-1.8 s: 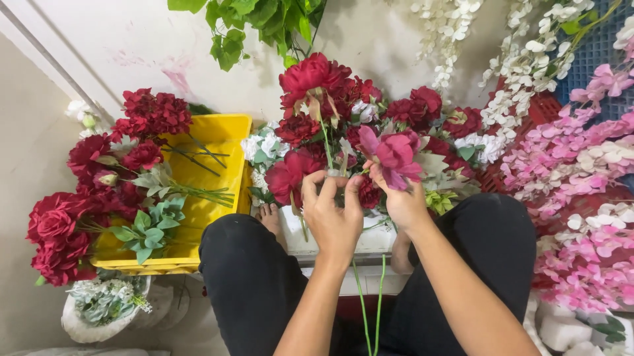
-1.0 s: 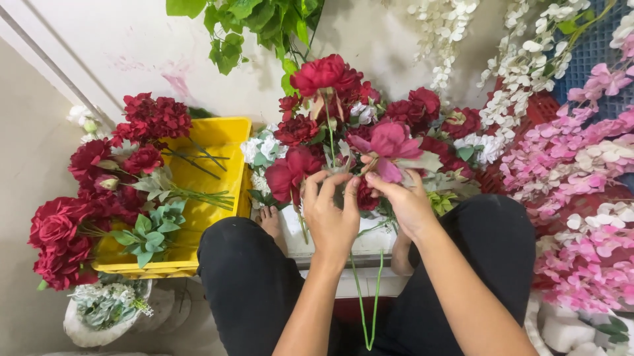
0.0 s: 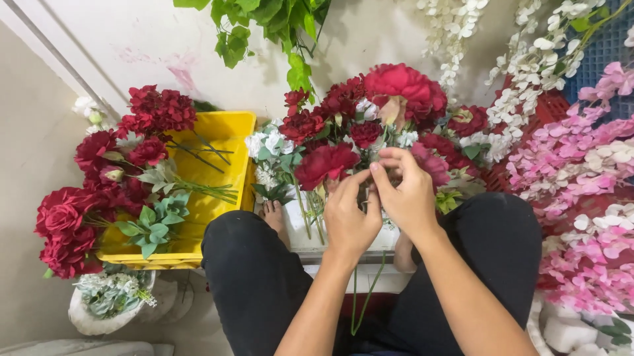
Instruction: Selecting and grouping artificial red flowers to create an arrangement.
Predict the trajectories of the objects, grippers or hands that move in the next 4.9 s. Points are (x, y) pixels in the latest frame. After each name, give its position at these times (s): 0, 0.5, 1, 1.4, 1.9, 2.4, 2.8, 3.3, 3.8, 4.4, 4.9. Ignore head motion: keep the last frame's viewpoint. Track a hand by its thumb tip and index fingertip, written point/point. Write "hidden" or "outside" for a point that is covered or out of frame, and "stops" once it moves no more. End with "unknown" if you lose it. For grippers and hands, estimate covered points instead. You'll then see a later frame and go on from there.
red artificial peony spray with pale leaves and green stem: (381, 148) (394, 154) (398, 151) (398, 148) (361, 147) (373, 145) (382, 148) (376, 149) (362, 152) (385, 154) (361, 154)
left hand: (373, 187)/(374, 171) (351, 187)/(360, 159) (349, 181)/(356, 166) (376, 196)/(384, 189) (349, 185)/(357, 177) (355, 185)/(364, 180) (363, 188)/(370, 183) (352, 189)/(358, 184) (352, 187)/(347, 176) (365, 194)/(375, 182) (358, 192)/(347, 161)
right hand: (373, 167)/(381, 155) (397, 158)/(402, 144) (407, 149)/(415, 138) (411, 144)/(421, 135) (372, 170)/(374, 161) (366, 167)/(365, 160) (367, 167)/(370, 163) (362, 167)/(366, 165) (380, 163)/(375, 154) (376, 168)/(377, 167) (372, 169)/(371, 190)

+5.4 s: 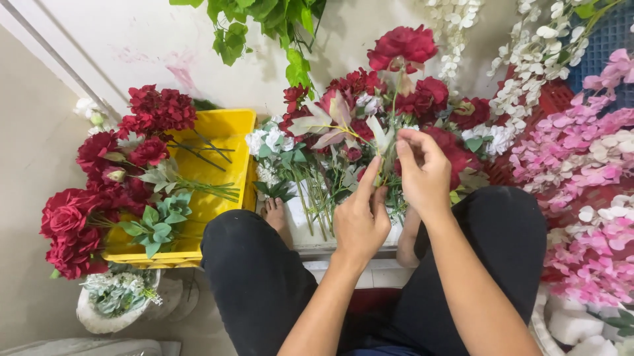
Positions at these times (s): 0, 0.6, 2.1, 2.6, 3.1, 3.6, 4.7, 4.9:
red artificial peony spray with pale leaves and green stem: (384, 133) (372, 145) (375, 159) (376, 161) (373, 162) (341, 162) (383, 144) (377, 144)
left hand: (382, 189)/(378, 158) (371, 193)/(375, 164) (371, 184)/(379, 181) (370, 183)/(376, 180) (369, 183)/(372, 180) (346, 172)/(346, 168) (376, 188)/(377, 182) (369, 185)/(370, 178)
right hand: (398, 144)/(398, 134) (375, 178)/(373, 167) (384, 157)/(380, 170) (377, 159)/(376, 151) (375, 160)/(374, 153) (370, 216)/(363, 212) (380, 165)/(387, 170) (386, 164)/(383, 164)

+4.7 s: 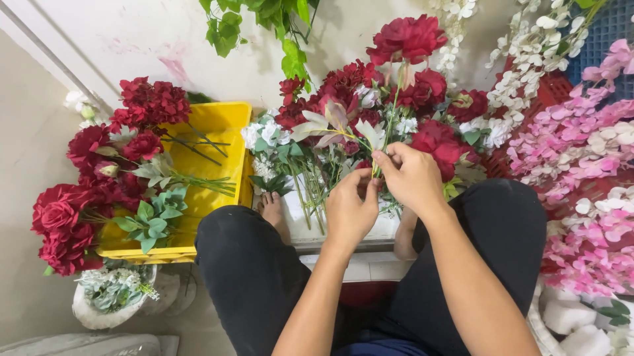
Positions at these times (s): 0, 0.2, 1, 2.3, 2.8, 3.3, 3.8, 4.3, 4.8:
red artificial peony spray with pale leaves and green stem: (381, 136) (375, 136) (361, 140) (357, 130) (361, 128) (385, 123) (400, 119) (406, 116) (406, 124)
left hand: (374, 182)/(375, 175) (367, 178)/(368, 171) (352, 173)/(348, 163) (348, 168)/(340, 157) (359, 180)/(361, 161) (374, 183)/(378, 175) (379, 180)/(384, 166) (380, 184)/(387, 170) (387, 187)/(390, 176)
right hand: (378, 158)/(385, 163) (384, 157)/(381, 157) (377, 170)/(373, 164) (357, 159)/(350, 155) (377, 152)/(392, 141) (367, 162)/(378, 159) (381, 144)/(382, 151) (388, 136)/(390, 141) (404, 132)/(399, 141)

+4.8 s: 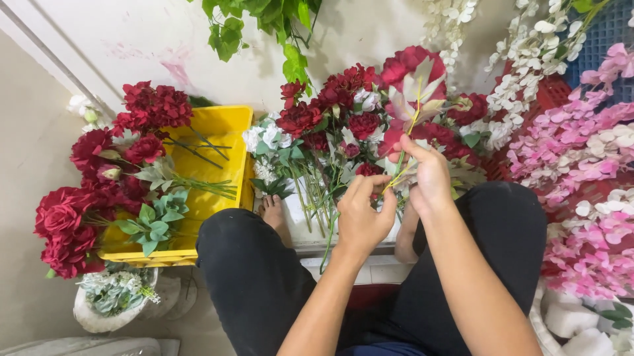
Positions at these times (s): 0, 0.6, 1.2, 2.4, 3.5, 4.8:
red artificial peony spray with pale leaves and green stem: (408, 127) (403, 124) (394, 125) (382, 135) stops
left hand: (389, 189)/(393, 178) (378, 185)/(381, 176) (371, 183)/(374, 173) (370, 179)/(362, 179) (374, 181)/(379, 188) (372, 189)/(377, 177)
right hand: (406, 135)/(400, 144) (397, 141)/(395, 135) (386, 152)/(393, 134) (384, 151)/(389, 140) (392, 148)/(386, 151) (386, 152)/(385, 150)

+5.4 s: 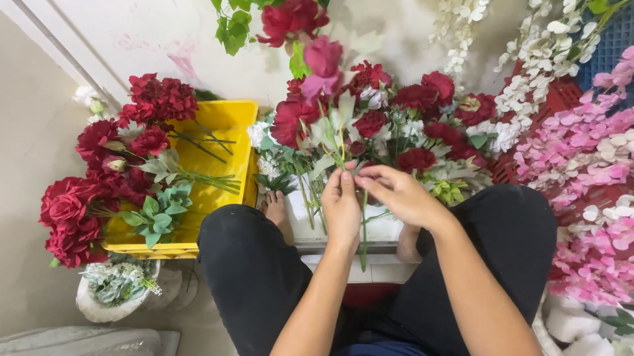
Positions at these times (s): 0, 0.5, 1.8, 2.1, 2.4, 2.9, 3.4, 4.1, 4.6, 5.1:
red artificial peony spray with pale leaves and green stem: (327, 114) (298, 119) (282, 133) (274, 142) (274, 147) (274, 123) (277, 125) (291, 123) (281, 138) (265, 181)
left hand: (345, 175)/(356, 164) (332, 167)/(336, 154) (353, 167)/(356, 159) (352, 169)/(353, 166) (352, 172)/(350, 170) (350, 170)/(350, 160) (352, 166)/(354, 159) (351, 169)/(347, 172) (353, 163)/(352, 155) (356, 165)/(352, 158)
right hand: (361, 180)/(357, 175) (359, 228)/(351, 229) (372, 174)/(370, 190) (370, 174)/(366, 191) (366, 181)/(361, 193) (369, 184)/(358, 179) (365, 185)/(361, 177) (360, 189)/(354, 176) (369, 186)/(362, 171) (372, 190)/(362, 183)

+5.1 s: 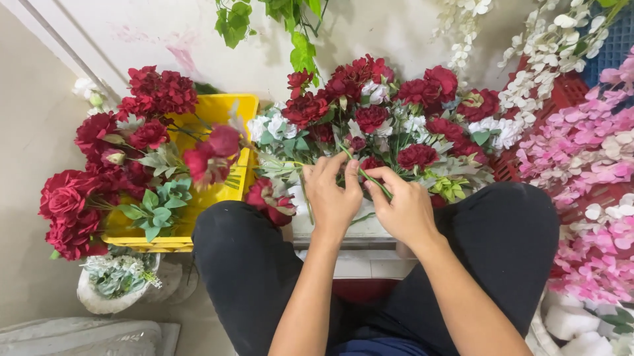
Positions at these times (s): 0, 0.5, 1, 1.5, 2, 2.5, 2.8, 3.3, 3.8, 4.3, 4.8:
red artificial peony spray with pale leaves and green stem: (266, 176) (282, 146) (269, 149) (274, 149) (294, 112) (298, 108) (302, 113) (294, 132) (294, 117) (348, 95) (327, 89)
left hand: (357, 160)/(353, 154) (374, 169)/(372, 156) (369, 161)/(362, 155) (359, 156)/(348, 159) (362, 163)/(362, 163) (352, 161)/(346, 157) (355, 159)/(348, 152) (345, 170)/(346, 159) (346, 163)/(342, 146) (366, 165)/(377, 164) (342, 164)/(351, 161)
right hand: (373, 186)/(363, 179) (373, 180)/(369, 192) (375, 170)/(365, 178) (367, 177)/(365, 190) (384, 166)/(376, 179) (372, 174)/(363, 184) (375, 174)/(367, 183) (369, 183)/(367, 185) (370, 178)/(367, 188) (378, 167)/(368, 186) (373, 169)/(369, 171)

